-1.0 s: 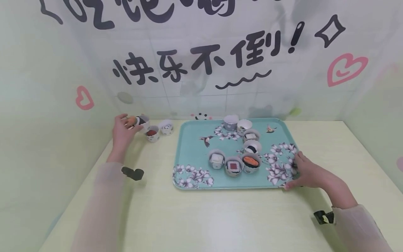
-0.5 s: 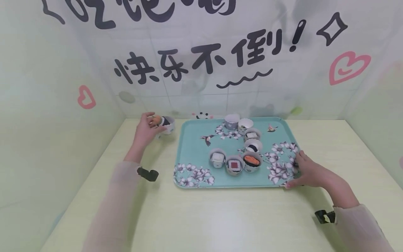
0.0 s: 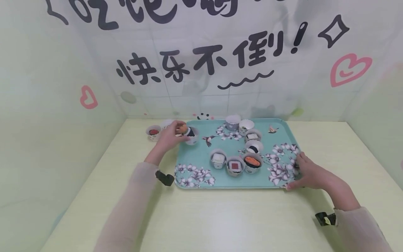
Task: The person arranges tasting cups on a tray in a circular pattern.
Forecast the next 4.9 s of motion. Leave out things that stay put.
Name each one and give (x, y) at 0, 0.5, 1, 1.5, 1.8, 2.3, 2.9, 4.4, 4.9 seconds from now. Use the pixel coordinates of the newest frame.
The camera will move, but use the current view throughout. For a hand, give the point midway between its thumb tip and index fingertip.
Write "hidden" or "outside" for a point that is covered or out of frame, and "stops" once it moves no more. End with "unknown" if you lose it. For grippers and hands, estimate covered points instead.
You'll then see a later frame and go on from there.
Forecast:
tasting cup with shrimp sushi: (190, 134) (205, 143) (210, 145) stops
tasting cup with red-topped sushi: (154, 133) (154, 133) (154, 133) (154, 133) (154, 133) (154, 133) (154, 133) (178, 122) (203, 125)
left hand: (182, 130) (198, 138) (203, 142) (194, 139) (182, 132) (156, 121) (147, 130) (173, 118) (199, 121)

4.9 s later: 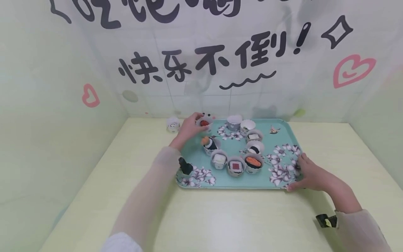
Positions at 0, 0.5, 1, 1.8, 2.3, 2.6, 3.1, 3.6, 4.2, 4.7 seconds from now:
tasting cup with red-topped sushi: (204, 125) (210, 132) (210, 136) stops
white patterned tasting cup: (173, 125) (173, 125) (173, 125) (173, 125) (172, 125) (173, 124) (184, 114) (210, 118) (219, 117) (220, 126)
left hand: (200, 121) (208, 131) (206, 127) (169, 120) (166, 125) (168, 123) (179, 114) (203, 118) (212, 118) (213, 124)

